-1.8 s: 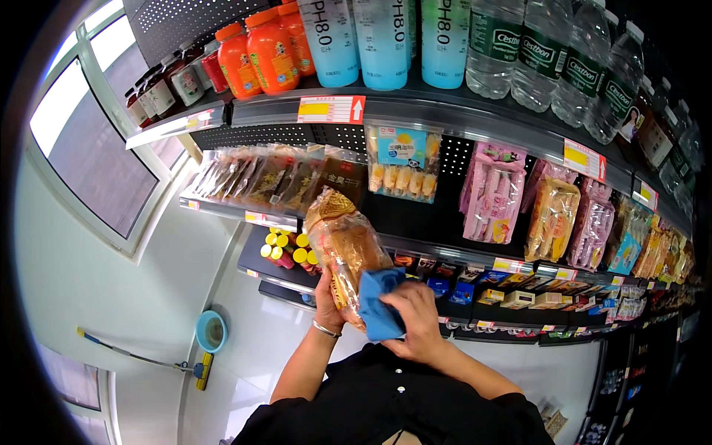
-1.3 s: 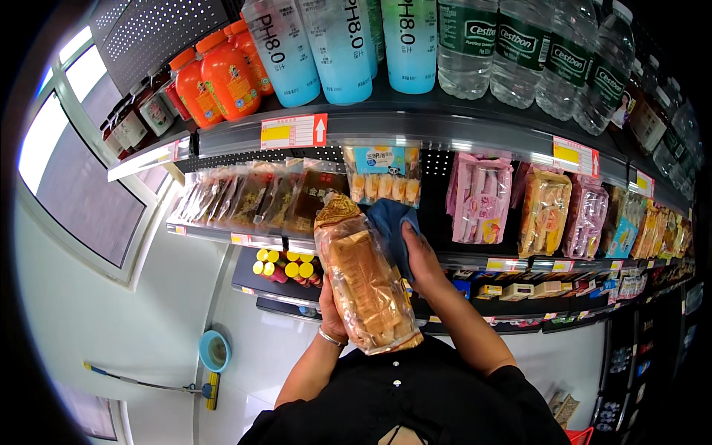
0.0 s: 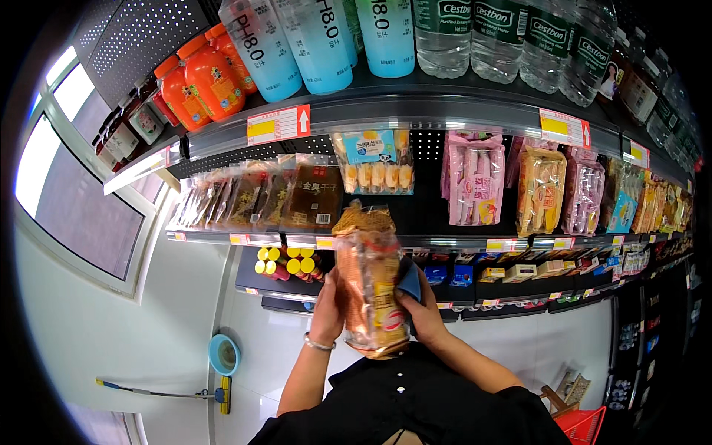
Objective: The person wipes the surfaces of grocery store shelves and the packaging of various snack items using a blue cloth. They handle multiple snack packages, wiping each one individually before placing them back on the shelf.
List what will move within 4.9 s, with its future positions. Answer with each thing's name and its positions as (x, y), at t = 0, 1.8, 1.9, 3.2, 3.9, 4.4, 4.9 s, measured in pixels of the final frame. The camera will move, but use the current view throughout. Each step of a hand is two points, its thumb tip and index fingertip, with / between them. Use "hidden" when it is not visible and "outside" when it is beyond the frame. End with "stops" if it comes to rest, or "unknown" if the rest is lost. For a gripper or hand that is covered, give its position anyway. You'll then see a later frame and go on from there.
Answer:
blue cloth: (408, 280) (416, 279) (417, 288) (395, 276) (407, 297) (427, 315) (455, 271)
gold and clear bag of bread: (369, 284) (361, 275) (379, 277) (304, 201) (300, 188) stops
blue and clear bag of sandwich cakes: (374, 161) (374, 161) (374, 161) (374, 161) (374, 161) (383, 165) (388, 247)
left hand: (328, 274)/(347, 260) (341, 272)/(352, 257) (353, 276)/(358, 260) (300, 192)/(287, 179) (334, 183)/(306, 165) (363, 155)/(353, 144) (366, 252)/(364, 235)
right hand: (398, 291)/(408, 262) (421, 278)/(420, 265) (411, 279)/(411, 266) (408, 261)/(403, 263) (422, 282)/(418, 287) (443, 306)/(439, 304) (462, 265)/(454, 259)

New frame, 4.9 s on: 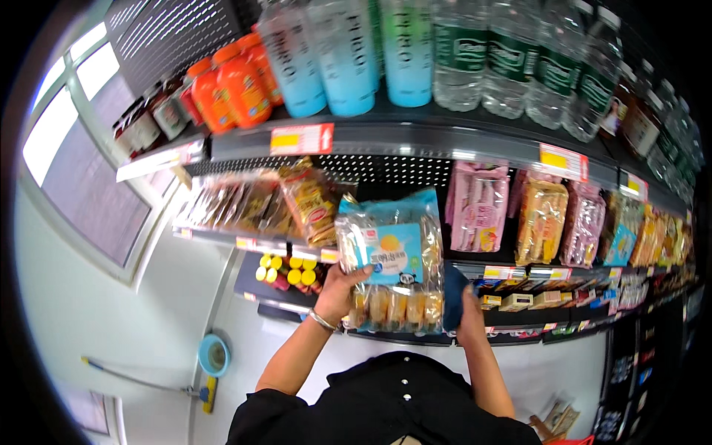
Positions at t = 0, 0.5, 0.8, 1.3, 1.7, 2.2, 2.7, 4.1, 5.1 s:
blue cloth: (453, 295) (389, 298) (402, 240) (381, 222) (413, 269) (375, 320) (369, 348) (359, 316) (403, 207)
right hand: (459, 290)/(452, 283) (387, 295)/(383, 287) (408, 261)/(405, 236) (371, 280)/(357, 241) (412, 308)/(407, 280) (368, 373)/(353, 338) (377, 389)/(360, 363) (363, 352)/(352, 320) (406, 239)/(408, 208)

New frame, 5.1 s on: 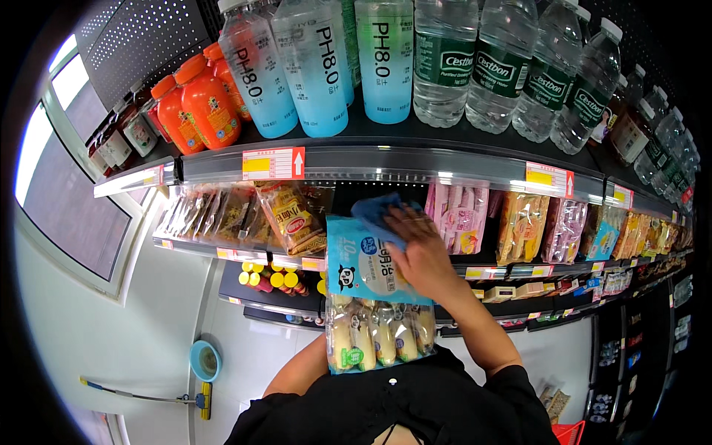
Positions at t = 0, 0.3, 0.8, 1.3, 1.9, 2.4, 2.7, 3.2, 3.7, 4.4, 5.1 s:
blue cloth: (383, 218) (388, 262) (349, 325) (354, 300) (439, 301) (430, 325) (438, 312) (420, 308) (425, 307) (396, 324) (382, 333)
gold and clear bag of bread: (291, 217) (291, 217) (291, 217) (291, 217) (291, 217) (291, 217) (291, 217) (291, 217) (291, 217) (291, 214) (315, 220)
blue and clear bag of sandwich cakes: hidden hidden hidden hidden hidden (376, 313) (384, 288) (378, 208) (382, 212) (383, 192) (383, 192)
right hand: (387, 250)/(387, 219) (401, 300)/(397, 268) (351, 379)/(331, 345) (349, 333)/(354, 318) (468, 293)/(447, 298) (410, 334)/(419, 309) (417, 322)/(432, 295) (426, 303)/(425, 296) (427, 305)/(427, 299) (400, 312)/(404, 311) (385, 323)/(383, 321)

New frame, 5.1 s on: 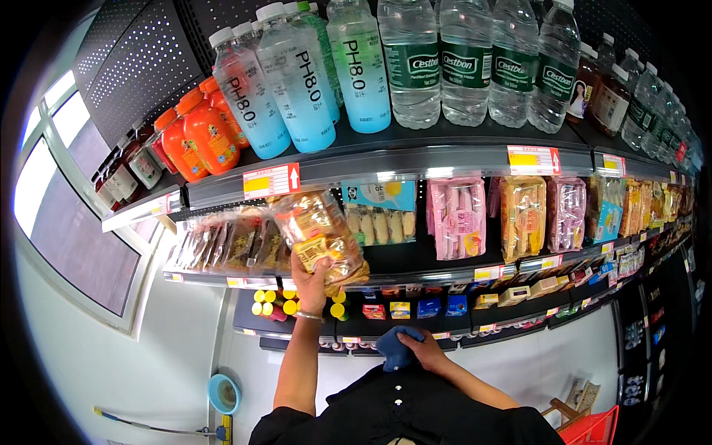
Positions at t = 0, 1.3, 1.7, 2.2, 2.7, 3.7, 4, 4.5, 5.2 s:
blue cloth: (397, 346) (414, 304) (431, 343) (468, 391) (497, 432) outside outside outside outside
gold and clear bag of bread: (318, 239) (366, 223) hidden hidden hidden hidden hidden hidden hidden
left hand: (327, 259)/(310, 244) (382, 255)/(374, 242) (416, 308)/(413, 273) (456, 387)/(462, 380) (501, 443)/(509, 434) outside outside outside outside
right hand: (399, 335)/(397, 334) (415, 303)/(422, 286) (423, 341)/(432, 333) (465, 382)/(470, 374) (488, 435)/(486, 435) outside outside outside unknown

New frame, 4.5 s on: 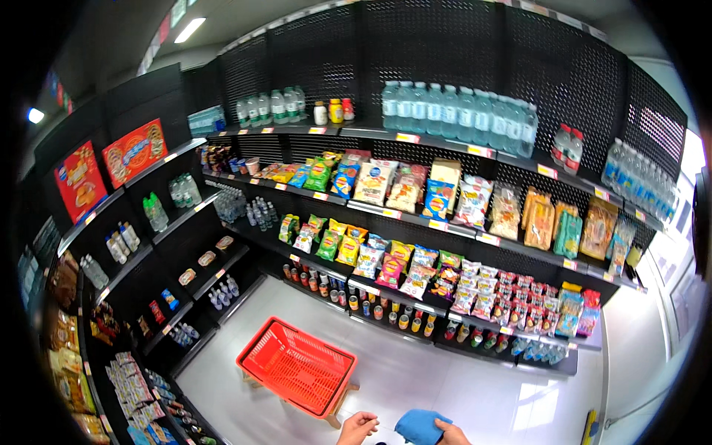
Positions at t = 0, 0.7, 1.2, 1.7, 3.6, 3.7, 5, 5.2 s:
blue cloth: (421, 426) (466, 371) (514, 357) (566, 306) (656, 228) (657, 227) (607, 203) (602, 201)
left hand: (376, 421)/(377, 418) (436, 381)/(435, 379) (498, 355)/(496, 355) (508, 311)/(508, 311) (605, 202)/(603, 194) (604, 203)/(603, 195) (605, 203)/(605, 201) (600, 205)/(600, 197)
right hand: (436, 418)/(425, 416) (481, 361)/(470, 364) (526, 353)/(519, 353) (572, 305)/(572, 300) (652, 234)/(655, 227) (652, 234)/(655, 227) (612, 236)/(606, 234) (611, 246)/(605, 244)

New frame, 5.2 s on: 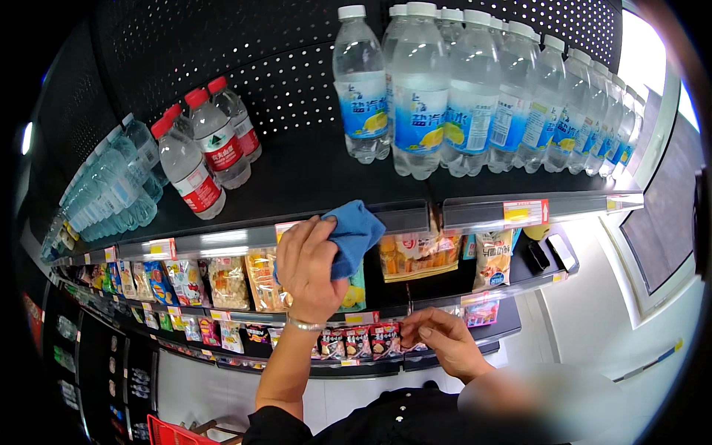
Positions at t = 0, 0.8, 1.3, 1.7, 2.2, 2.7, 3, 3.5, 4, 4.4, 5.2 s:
blue cloth: (348, 236) (370, 226) (354, 233) (356, 232) (363, 234) (335, 228) (356, 225) (292, 232) (339, 230) (378, 227) (181, 247)
left hand: (341, 252)/(331, 231) (375, 250)/(351, 218) (365, 252)/(354, 228) (371, 254)/(361, 227) (382, 258)/(371, 231) (344, 250)/(322, 219) (365, 249)/(342, 216) (301, 252)/(276, 225) (351, 250)/(323, 226) (396, 251)/(387, 223) (191, 262)/(185, 242)
right hand: (421, 328)/(405, 320) (560, 266)/(568, 256) (551, 262)/(564, 247) (555, 260)/(564, 242) (561, 259)/(574, 240) (510, 347)/(516, 342) (466, 368)/(468, 366) (459, 367)/(460, 364) (459, 379)/(460, 375) (452, 387)/(453, 382) (409, 390)/(413, 386)

